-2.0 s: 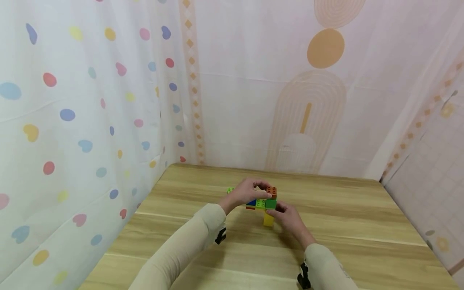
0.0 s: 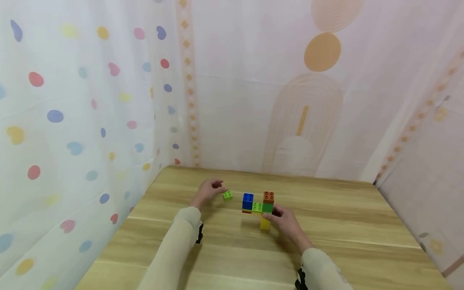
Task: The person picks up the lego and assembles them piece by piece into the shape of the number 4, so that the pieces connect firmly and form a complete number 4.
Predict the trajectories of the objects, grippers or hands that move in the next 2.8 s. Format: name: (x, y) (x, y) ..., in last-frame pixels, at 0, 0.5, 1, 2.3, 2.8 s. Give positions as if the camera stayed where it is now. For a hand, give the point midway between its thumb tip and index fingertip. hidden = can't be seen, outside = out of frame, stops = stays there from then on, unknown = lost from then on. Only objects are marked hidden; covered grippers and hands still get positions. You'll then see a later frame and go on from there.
lime green square lego brick: (227, 195) (227, 195) (227, 195) (228, 177) (239, 174)
left hand: (215, 184) (214, 192) (216, 193) (218, 179) (229, 176)

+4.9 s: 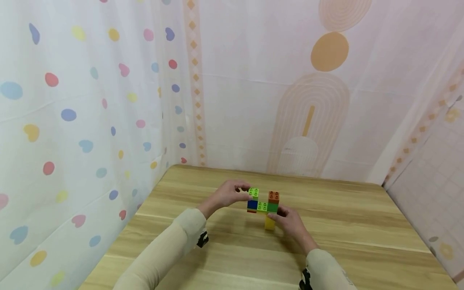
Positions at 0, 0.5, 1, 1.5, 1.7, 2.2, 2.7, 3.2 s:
lime green square lego brick: (254, 193) (253, 194) (253, 194) (254, 193) (254, 194) (254, 188) (252, 195) (253, 203)
multicolored lego assembly with yellow stem: (264, 210) (264, 210) (264, 210) (264, 210) (264, 210) (264, 208) (263, 214) (264, 220)
left hand: (243, 193) (244, 193) (243, 193) (243, 192) (241, 192) (241, 188) (240, 203) (241, 211)

